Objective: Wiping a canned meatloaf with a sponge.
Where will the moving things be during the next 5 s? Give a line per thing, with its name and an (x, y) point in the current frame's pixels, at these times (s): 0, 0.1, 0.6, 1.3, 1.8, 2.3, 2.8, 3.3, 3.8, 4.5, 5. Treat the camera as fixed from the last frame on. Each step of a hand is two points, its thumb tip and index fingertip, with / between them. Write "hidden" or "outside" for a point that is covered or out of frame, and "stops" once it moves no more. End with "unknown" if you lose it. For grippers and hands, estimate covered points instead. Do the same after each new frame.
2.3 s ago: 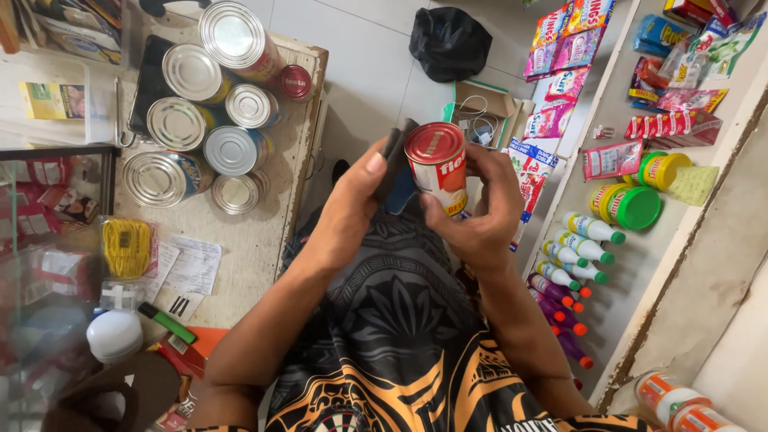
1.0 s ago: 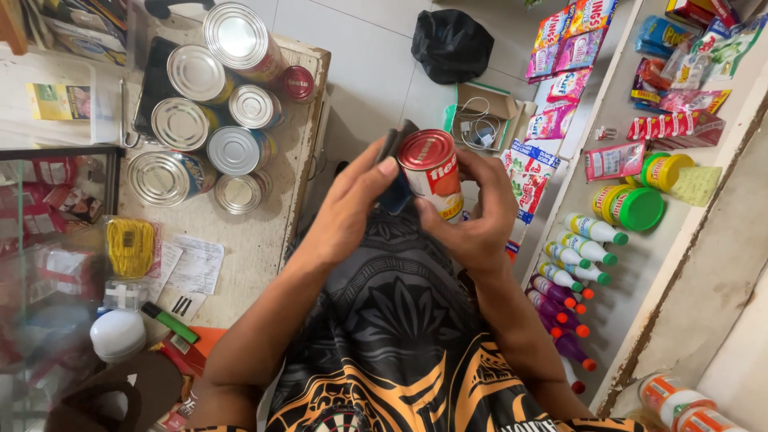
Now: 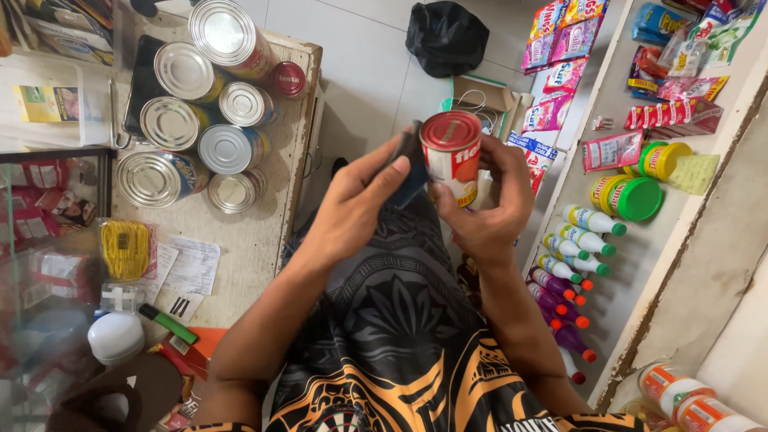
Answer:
red and yellow meatloaf can: (452, 158) (442, 166) (456, 162) (439, 167) (440, 173) (434, 175) (434, 175) (433, 173) (442, 168) (432, 175) (429, 166)
gray and blue sponge: (409, 166) (400, 162) (408, 168) (391, 169) (394, 175) (393, 176) (397, 178) (400, 178) (399, 170) (400, 181) (398, 171)
left hand: (408, 164)/(419, 132) (402, 154)/(412, 118) (411, 168)/(418, 124) (399, 163)/(391, 116) (406, 161)/(411, 124) (395, 154)/(408, 134) (399, 154)/(416, 128) (387, 155)/(398, 142) (412, 172)/(414, 134) (394, 152)/(415, 132) (395, 148)/(415, 120)
right hand: (433, 180)/(483, 139) (420, 186)/(468, 143) (437, 181)/(485, 141) (423, 188)/(468, 146) (421, 193)/(467, 148) (418, 196)/(463, 153) (418, 195)/(463, 154) (418, 194)/(463, 152) (423, 190)/(470, 148) (416, 199)/(462, 154) (414, 192)/(460, 144)

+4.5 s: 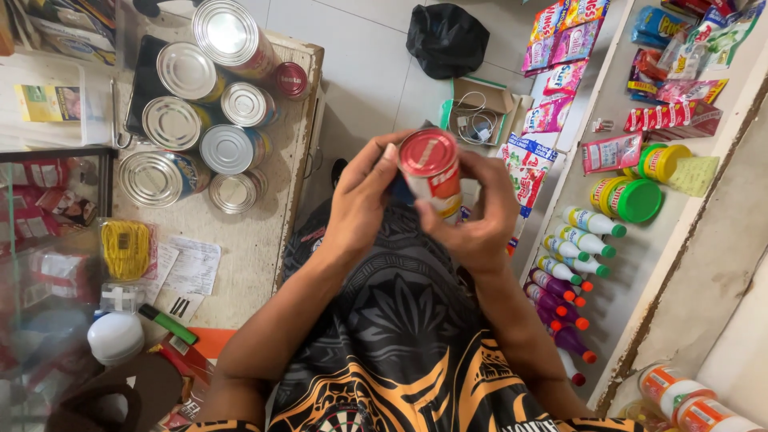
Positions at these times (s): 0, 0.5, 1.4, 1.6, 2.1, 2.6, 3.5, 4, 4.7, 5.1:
red and yellow meatloaf can: (433, 174) (430, 165) (431, 157) (428, 161) (437, 159) (414, 173) (436, 155) (430, 167) (430, 168) (440, 158)
gray and blue sponge: (401, 180) (400, 170) (391, 157) (388, 158) (395, 154) (374, 165) (395, 169) (397, 165) (396, 170) (399, 163)
left hand: (395, 151)/(416, 131) (396, 147)/(417, 120) (379, 143)/(403, 115) (380, 140)/(405, 112) (419, 185)/(413, 120) (409, 173)/(410, 125) (393, 152)/(416, 114) (410, 148)/(421, 110) (422, 157)/(426, 118) (419, 171)/(426, 124)
right hand: (417, 198)/(463, 153) (415, 192)/(461, 144) (412, 188)/(456, 139) (407, 190)/(453, 140) (415, 192)/(458, 143) (387, 207)/(433, 151) (418, 178)/(466, 134) (409, 190)/(454, 141) (412, 192)/(459, 145) (422, 182)/(470, 139)

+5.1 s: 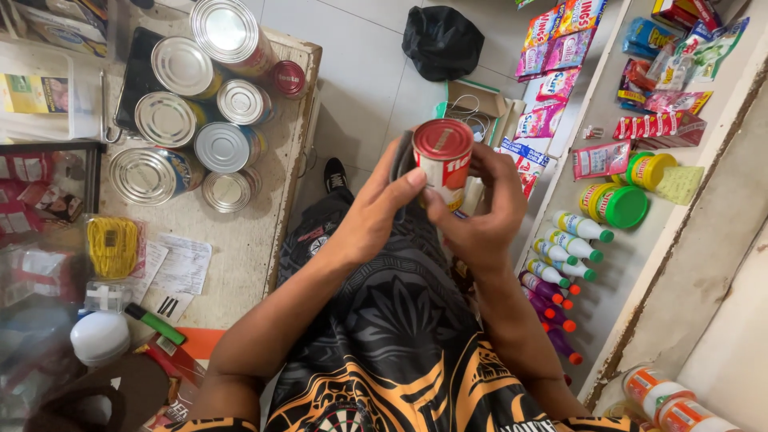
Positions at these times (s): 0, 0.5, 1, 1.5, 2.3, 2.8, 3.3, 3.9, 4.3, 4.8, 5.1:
red and yellow meatloaf can: (443, 163) (419, 175) (412, 180) (414, 175) (429, 160) (415, 180) (402, 186) (416, 186) (423, 175) (418, 170) (403, 190)
gray and blue sponge: (403, 168) (384, 157) (380, 160) (381, 169) (386, 169) (381, 165) (371, 169) (385, 171) (394, 204) (392, 210) (371, 172)
left hand: (424, 176)/(431, 129) (402, 168)/(411, 116) (397, 170)/(410, 113) (396, 170)/(412, 122) (392, 178)/(401, 115) (355, 158)/(400, 107) (337, 146)/(407, 113) (341, 145)/(419, 116) (374, 154)/(428, 146) (380, 172)/(423, 158) (350, 162)/(396, 122)
right hand: (424, 187)/(473, 145) (401, 201)/(446, 152) (394, 210)/(440, 159) (398, 207)/(437, 155) (413, 188)/(455, 140) (400, 207)/(440, 156) (387, 215)/(425, 161) (403, 213)/(442, 161) (405, 200)/(450, 149) (398, 195)/(442, 148) (390, 216)/(426, 169)

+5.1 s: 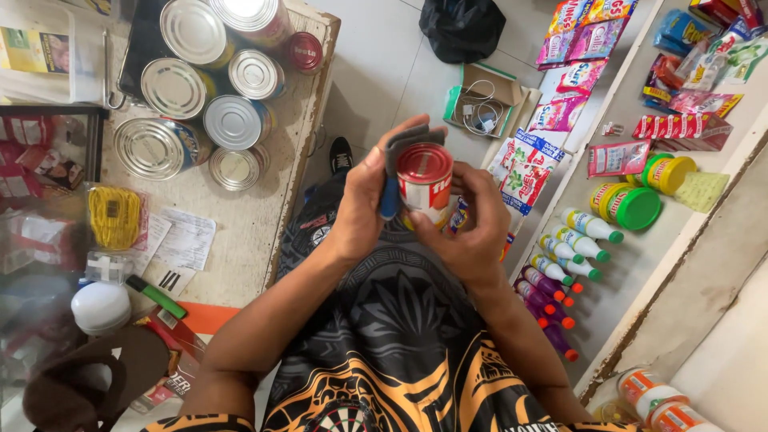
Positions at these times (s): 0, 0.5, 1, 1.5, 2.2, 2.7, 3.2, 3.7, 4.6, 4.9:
red and yellow meatloaf can: (425, 185) (435, 180) (443, 172) (451, 171) (460, 181) (477, 171) (485, 162) (485, 150) (430, 187) (429, 201)
gray and blue sponge: (395, 166) (399, 192) (407, 203) (406, 188) (414, 206) (428, 200) (448, 165) (450, 149) (396, 177) (397, 173)
left hand: (375, 154)/(424, 113) (406, 166)/(445, 121) (413, 181)/(437, 141) (399, 182)/(430, 125) (425, 204)/(446, 154) (431, 202)/(456, 141) (440, 166)/(460, 105) (427, 146)/(466, 84) (376, 143)/(435, 143) (352, 138)/(418, 151)
right hand: (410, 212)/(450, 164) (415, 208)/(463, 160) (422, 200)/(471, 148) (434, 199)/(482, 150) (441, 207)/(489, 165) (454, 195)/(505, 151) (467, 190)/(514, 140) (464, 179)/(512, 125) (406, 214)/(444, 153) (398, 225)/(447, 161)

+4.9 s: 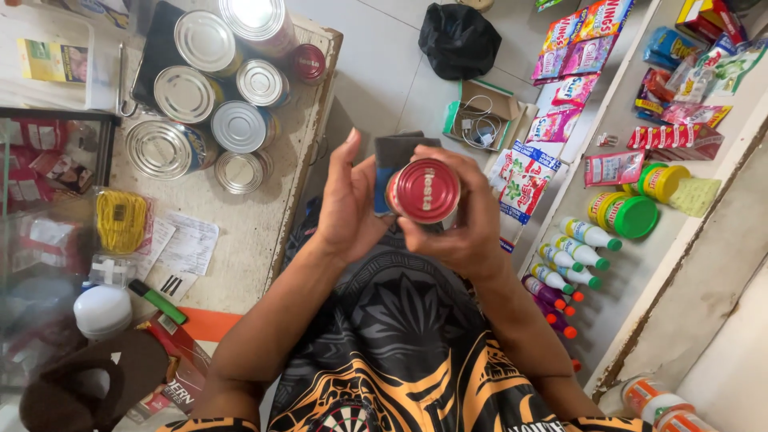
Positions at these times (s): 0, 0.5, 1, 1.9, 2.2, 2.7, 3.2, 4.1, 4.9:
red and yellow meatloaf can: (424, 192) (450, 176) (497, 157) (466, 182) (508, 164) (495, 179) (510, 163) (524, 147) (496, 169)
gray and blue sponge: (394, 168) (393, 176) (407, 176) (410, 181) (424, 185) (424, 184) (421, 178) (425, 174) (419, 172)
left hand: (351, 135)/(414, 148) (360, 145)/(402, 156) (375, 154)/(399, 164) (392, 163)/(420, 173) (389, 167)/(421, 167) (401, 173)/(427, 190) (396, 161)/(428, 173) (392, 154)/(423, 158) (388, 152)/(421, 153)
right hand: (395, 216)/(441, 154) (403, 190)/(465, 143) (460, 162)/(533, 124) (420, 190)/(491, 151) (472, 167)/(553, 135) (452, 182)/(524, 150) (469, 162)/(545, 133) (561, 143)/(534, 125) (466, 182)/(528, 134)

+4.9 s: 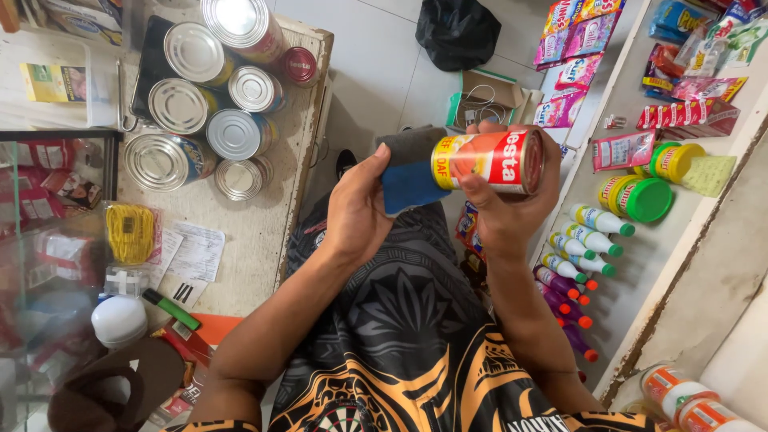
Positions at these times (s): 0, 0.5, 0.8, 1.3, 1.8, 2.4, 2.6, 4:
red and yellow meatloaf can: (488, 162) (496, 155) (470, 186) (463, 186) (474, 168) (454, 164) (445, 181) (469, 172)
gray and blue sponge: (412, 169) (408, 175) (399, 189) (398, 176) (392, 163) (429, 168) (430, 165) (409, 189)
left hand: (379, 151)/(413, 150) (369, 162)/(399, 157) (380, 170)/(405, 171) (380, 160)/(402, 173) (362, 160)/(396, 156) (420, 188)/(447, 153) (425, 184)/(447, 147) (385, 161)/(404, 175)
right hand: (459, 177)/(520, 124) (465, 166)/(530, 117) (420, 204)/(500, 145) (416, 206)/(490, 151) (429, 179)/(496, 133) (416, 167)/(447, 133) (404, 182)/(435, 147) (419, 186)/(480, 137)

